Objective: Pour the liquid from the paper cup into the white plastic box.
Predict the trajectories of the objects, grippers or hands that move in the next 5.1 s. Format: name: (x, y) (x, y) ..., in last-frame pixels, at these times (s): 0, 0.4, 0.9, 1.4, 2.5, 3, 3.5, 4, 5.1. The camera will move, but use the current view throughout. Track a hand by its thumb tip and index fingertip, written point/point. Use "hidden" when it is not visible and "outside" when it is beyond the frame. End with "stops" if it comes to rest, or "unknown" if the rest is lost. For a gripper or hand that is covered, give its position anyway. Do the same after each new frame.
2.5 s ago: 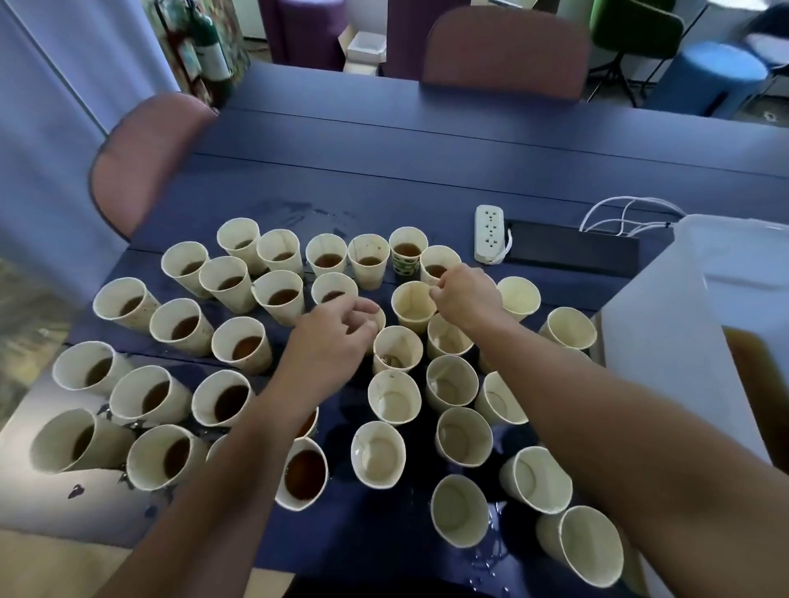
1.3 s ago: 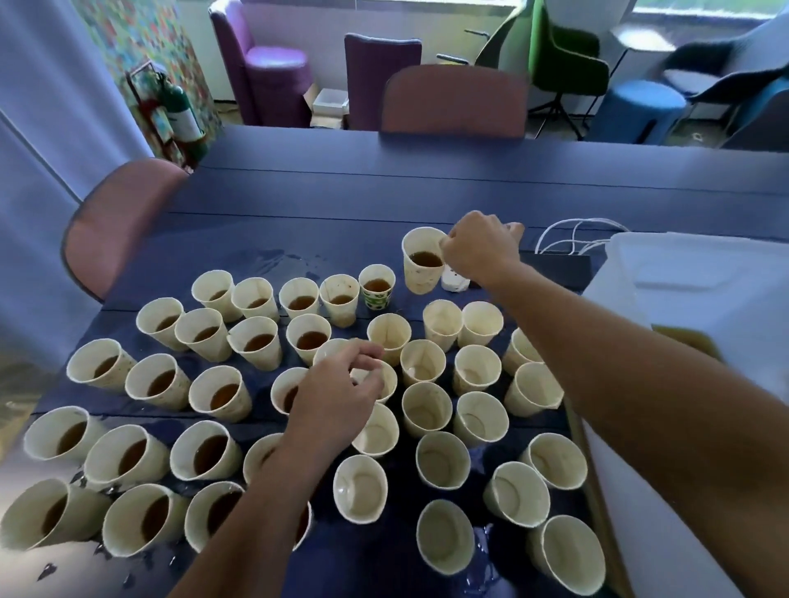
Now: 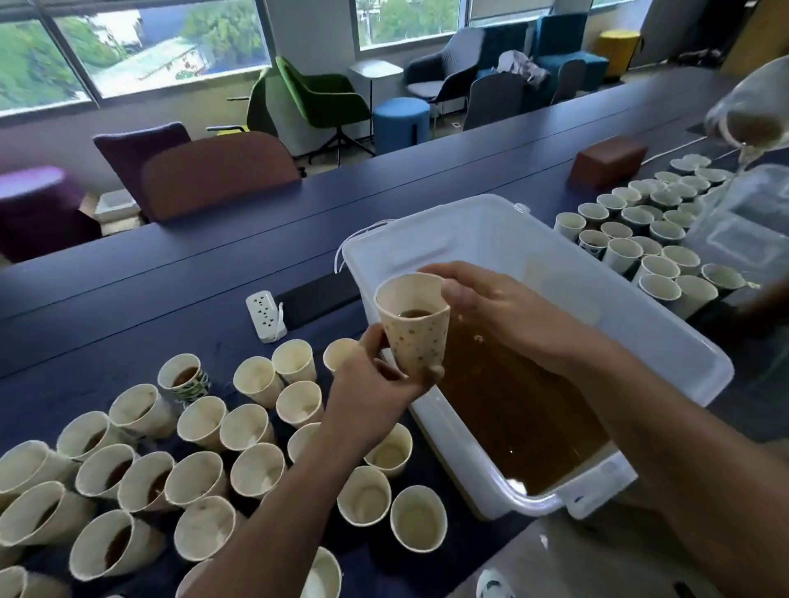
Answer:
paper cup with small dots: (414, 323) (451, 312) (465, 319) (465, 333) (461, 361) (457, 332) (307, 355) (175, 402) (235, 356)
left hand: (445, 372)/(411, 337) (462, 369)/(433, 319) (437, 368)/(405, 324) (433, 372)/(404, 325) (433, 372)/(404, 326) (432, 372)/(407, 331) (261, 369)/(264, 373) (117, 417)/(115, 424) (141, 370)/(146, 360)
right hand: (430, 283)/(410, 277) (431, 333)/(439, 286) (446, 340)/(461, 297) (467, 355)/(468, 317) (470, 372)/(454, 335) (460, 350)/(456, 311) (280, 401)/(293, 334) (176, 385)/(171, 372) (232, 331)/(243, 316)

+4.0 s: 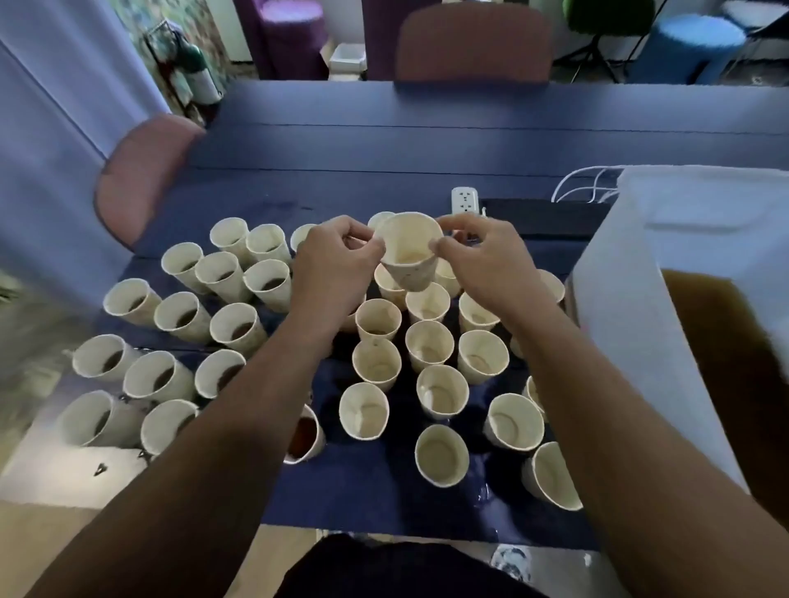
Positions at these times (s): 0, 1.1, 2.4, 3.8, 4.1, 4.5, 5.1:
paper cup with small dots: (409, 249) (435, 236) stops
green patterned paper cup: (380, 222) (387, 231) (396, 197) (702, 206) (721, 247) (693, 282) (681, 296)
left hand: (382, 236)/(382, 241) (371, 210)/(374, 203) (368, 176)/(364, 173) (687, 344)/(672, 332) (743, 443)/(712, 351) (747, 447)/(709, 355) (741, 448)/(703, 358)
right hand: (436, 234)/(430, 220) (452, 212)/(463, 203) (461, 249)/(462, 227) (686, 270)/(722, 200) (718, 303)/(739, 242) (708, 325)/(721, 274) (685, 323)/(689, 276)

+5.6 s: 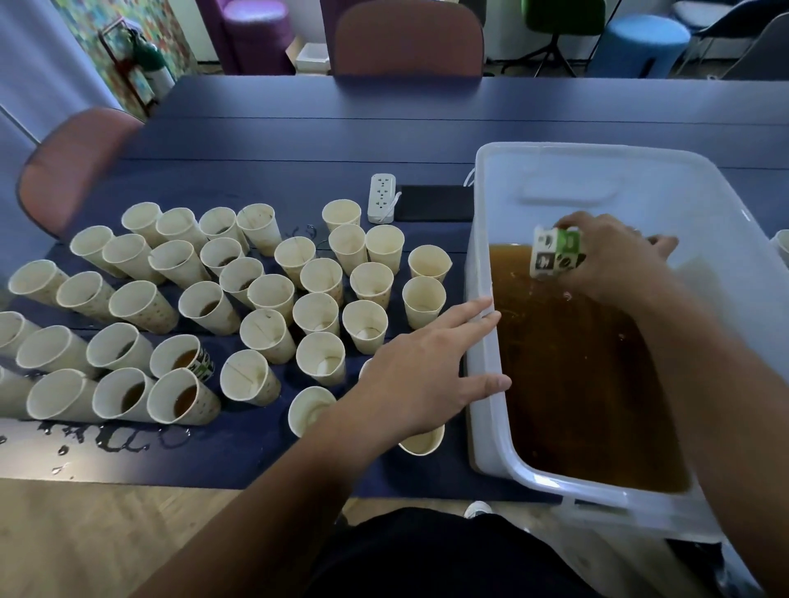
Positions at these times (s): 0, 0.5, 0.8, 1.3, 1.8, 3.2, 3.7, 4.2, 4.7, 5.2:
green patterned paper cup: (556, 252) (407, 215) (326, 186) (290, 204) (299, 225) stops
stained white paper cup: (259, 227) (259, 227) hidden hidden hidden (253, 204) (282, 208) (411, 230) (562, 214) (552, 269)
left hand: (511, 376)/(505, 309) (365, 204)/(376, 222) (290, 189)/(303, 196) (273, 205)/(270, 210) (275, 216)/(270, 223) (230, 190)/(226, 187) (252, 175)/(253, 189) (371, 167)/(368, 198) (473, 269)/(470, 245) (497, 319)/(489, 258)
right hand: (548, 277)/(559, 230) (389, 260)/(415, 188) (384, 279)/(385, 227) (391, 239)/(391, 223) (384, 233)/(385, 220) (391, 231)/(390, 220) (349, 285)/(351, 228) (374, 280)/(390, 217) (538, 260)/(567, 197) (564, 301)/(569, 253)

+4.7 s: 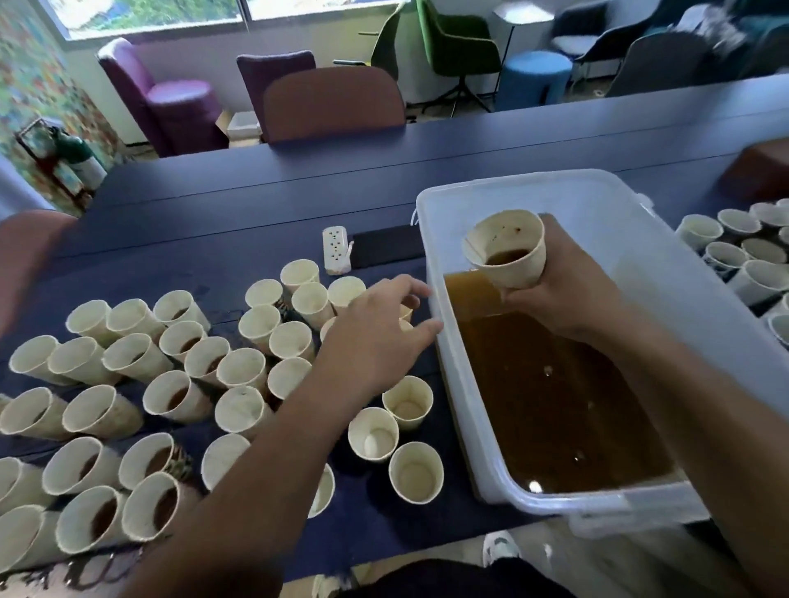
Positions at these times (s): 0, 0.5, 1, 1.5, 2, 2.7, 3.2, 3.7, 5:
stained white paper cup: (507, 249) (510, 294) (509, 288) (506, 286) (480, 248) (235, 303) (195, 298) (216, 317) (224, 322)
left hand: (440, 315)/(433, 292) (472, 355)/(452, 298) (471, 358)/(452, 299) (472, 359)/(455, 300) (437, 294)/(430, 289) (200, 321)/(210, 321) (173, 314)/(174, 315) (189, 322)/(190, 327) (152, 320)/(153, 327)
right hand: (496, 293)/(508, 234) (528, 322)/(522, 278) (519, 302)/(515, 267) (523, 290)/(505, 253) (481, 282)/(490, 227) (355, 337)/(341, 285) (351, 331)/(338, 304) (351, 330)/(341, 307) (357, 329)/(346, 314)

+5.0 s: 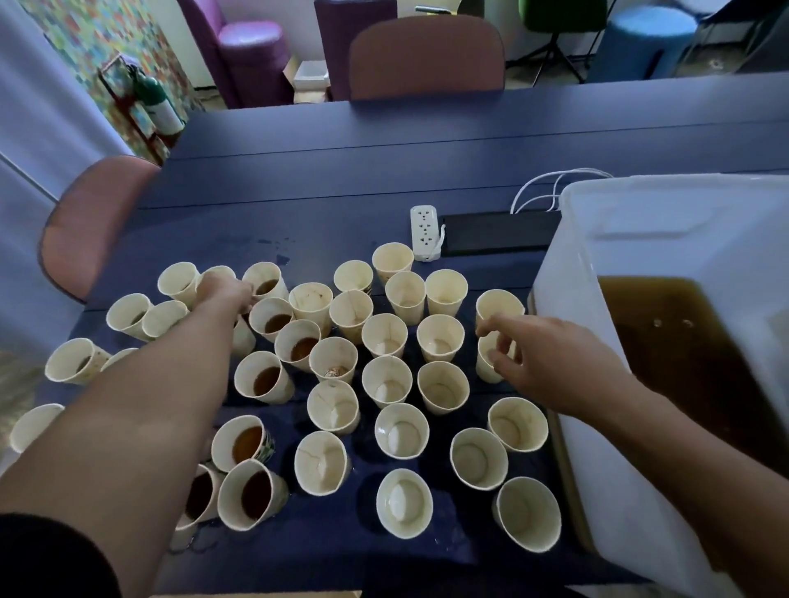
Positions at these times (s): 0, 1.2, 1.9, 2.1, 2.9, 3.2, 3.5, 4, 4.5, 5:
white paper cup: (264, 281) (429, 294) (693, 311) (695, 312) (663, 350) (655, 348) (650, 349) (653, 329) (667, 291) (459, 319)
left hand: (242, 293)/(243, 301) (385, 276)/(382, 305) (647, 359)/(637, 341) (676, 437)/(654, 341) (657, 451)/(625, 348) (654, 452)/(623, 349) (656, 451)/(624, 348) (665, 454)/(631, 348) (589, 351)/(590, 339) (418, 320)/(427, 340)
right hand: (485, 347)/(471, 327) (465, 385)/(486, 257) (664, 370)/(709, 281) (684, 362)/(714, 288) (680, 395)/(674, 325) (671, 389)/(686, 329) (670, 386)/(663, 330) (672, 369)/(674, 310) (679, 353)/(697, 274) (457, 382)/(477, 297)

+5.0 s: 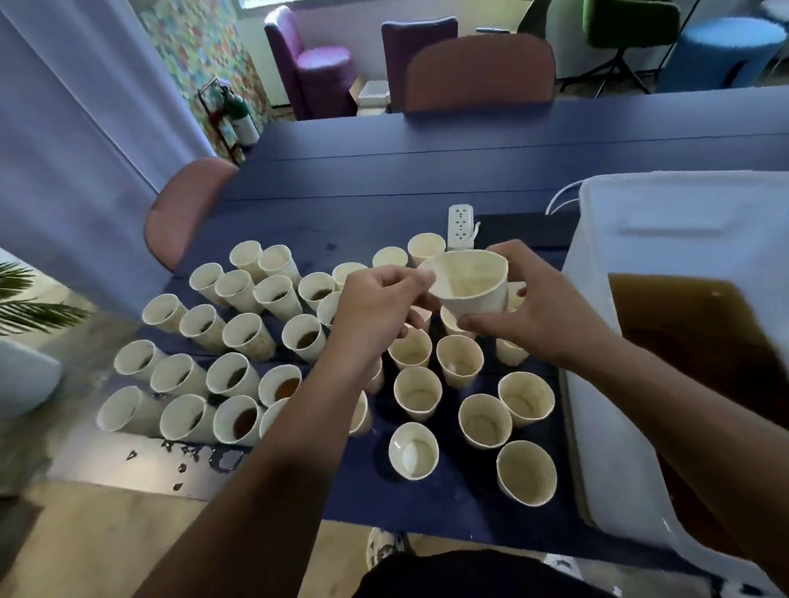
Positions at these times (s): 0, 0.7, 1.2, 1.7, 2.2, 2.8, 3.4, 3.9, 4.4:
white paper cup: (466, 282) (301, 230) (312, 263) stops
white paper cup: (318, 291) (318, 291) (318, 291) (313, 292) (293, 262) (435, 268) (652, 266) (680, 287) (644, 326)
left hand: (426, 272)/(432, 289) (278, 234)/(279, 237) (306, 261)/(293, 269) (289, 301)/(291, 291) (265, 250)/(265, 264) (399, 241)/(396, 263) (608, 202)/(598, 248) (642, 357)/(629, 290) (632, 355)/(617, 276)
right hand: (456, 327)/(477, 257) (400, 330)/(392, 305) (373, 330)/(365, 313) (386, 332)/(381, 317) (388, 332)/(380, 319) (481, 347)/(483, 264) (593, 317)/(614, 269) (652, 325)/(678, 273) (654, 364)/(659, 316)

